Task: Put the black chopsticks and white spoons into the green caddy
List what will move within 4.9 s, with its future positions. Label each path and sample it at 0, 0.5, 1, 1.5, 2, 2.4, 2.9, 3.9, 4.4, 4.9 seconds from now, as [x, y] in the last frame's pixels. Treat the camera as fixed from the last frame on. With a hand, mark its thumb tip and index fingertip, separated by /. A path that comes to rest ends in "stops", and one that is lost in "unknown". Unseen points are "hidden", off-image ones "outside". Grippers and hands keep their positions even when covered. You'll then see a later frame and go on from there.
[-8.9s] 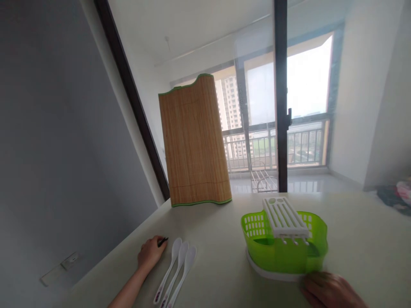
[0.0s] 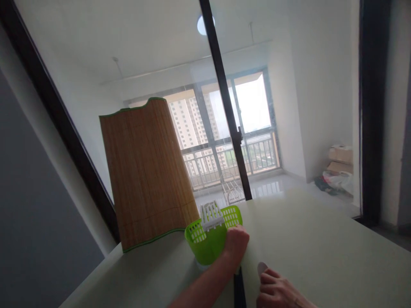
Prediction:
green utensil caddy: [214, 235] [240, 236] [244, 235] stops
pair of black chopsticks: hidden hidden hidden outside outside outside outside outside [187, 237] [227, 215]
left hand: [239, 234]/[242, 236] [278, 238]/[279, 235] [232, 296]/outside [236, 307]/outside outside outside/[227, 306] [219, 291]/[223, 291] outside [193, 240]/[193, 236] [226, 207]/[226, 206]
right hand: [257, 307]/outside [254, 295]/[256, 300] outside/[249, 305] outside outside outside outside outside [253, 303]/[244, 301] [252, 301]/[247, 302]

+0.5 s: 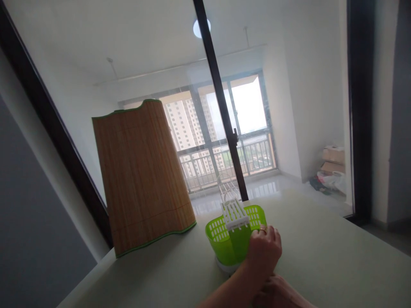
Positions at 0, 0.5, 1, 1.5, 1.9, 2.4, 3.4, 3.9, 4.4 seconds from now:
pair of black chopsticks: hidden hidden outside outside outside outside outside [181, 240] [222, 217]
left hand: [272, 239]/[274, 235] [228, 299]/outside outside outside outside [215, 293]/[219, 293] outside [187, 244]/[187, 239] [222, 208]/[221, 208]
right hand: [250, 296]/[252, 301] outside/[245, 307] outside outside outside outside outside [248, 304]/[240, 303] [248, 302]/[242, 304]

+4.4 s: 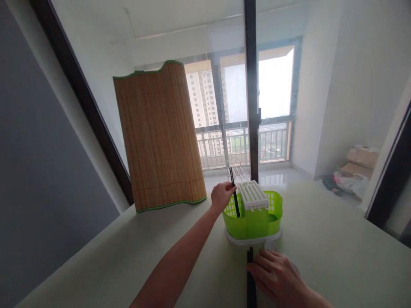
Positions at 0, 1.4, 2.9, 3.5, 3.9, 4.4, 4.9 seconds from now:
pair of black chopsticks: hidden [245, 295] [226, 245] [226, 190] [234, 194] stops
pair of black chopsticks: hidden [251, 279] [251, 279] [251, 279] [251, 279] [251, 279] [238, 284]
left hand: [236, 187]/[235, 187] [242, 276]/[238, 270] [225, 238]/[228, 235] [224, 180]/[225, 178] [233, 188]/[234, 186] [228, 226]/[229, 224] [236, 271]/[232, 270]
right hand: [254, 270]/[248, 271] [254, 290]/[256, 294] [252, 290]/[238, 270] [254, 280]/[245, 271] [255, 278]/[249, 277] [253, 288]/[250, 290] [252, 291]/[253, 298]

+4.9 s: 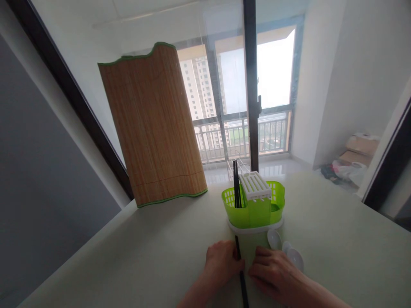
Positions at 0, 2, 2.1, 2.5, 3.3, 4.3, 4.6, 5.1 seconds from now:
pair of black chopsticks: [241, 272] [257, 246] [252, 243] [218, 171] [232, 186] stops
white spoon: [275, 241] [275, 241] [275, 241] [275, 241] [275, 241] [275, 241] [275, 241] [272, 253]
left hand: [239, 259]/[235, 259] [254, 258]/[260, 255] [249, 251]/[255, 248] [222, 177]/[221, 174] [230, 186]/[229, 184] [234, 185]/[233, 182] [221, 191]/[220, 185] [254, 246]/[254, 237]
right hand: [255, 278]/[256, 284] [250, 274]/[251, 276] unknown

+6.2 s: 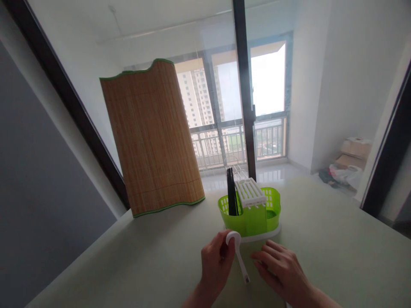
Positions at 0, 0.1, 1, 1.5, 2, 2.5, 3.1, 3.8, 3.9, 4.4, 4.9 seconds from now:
white spoon: [238, 252] [237, 248] [226, 200] stops
white spoon: [280, 271] [280, 271] [280, 271] [280, 271] [264, 265] [262, 281] [258, 278] [216, 187] [220, 190] [223, 199] [224, 200]
left hand: [232, 239]/[234, 239] [231, 237]/[232, 237] [223, 194]/[221, 195] [223, 226]/[223, 221] [243, 256]/[245, 251] [270, 300]/[268, 286] [263, 278]/[261, 280] [213, 184]/[211, 186] [217, 187]/[214, 188] [220, 194]/[219, 189] [234, 244]/[237, 239]
right hand: [258, 262]/[253, 262] [257, 262]/[254, 265] [261, 252]/[257, 252] [276, 247]/[275, 249] [266, 241]/[264, 243] [276, 264]/[266, 255] [272, 278]/[261, 267] [271, 243]/[265, 238] [270, 243]/[265, 239] [268, 240]/[266, 242] [279, 244]/[278, 247]

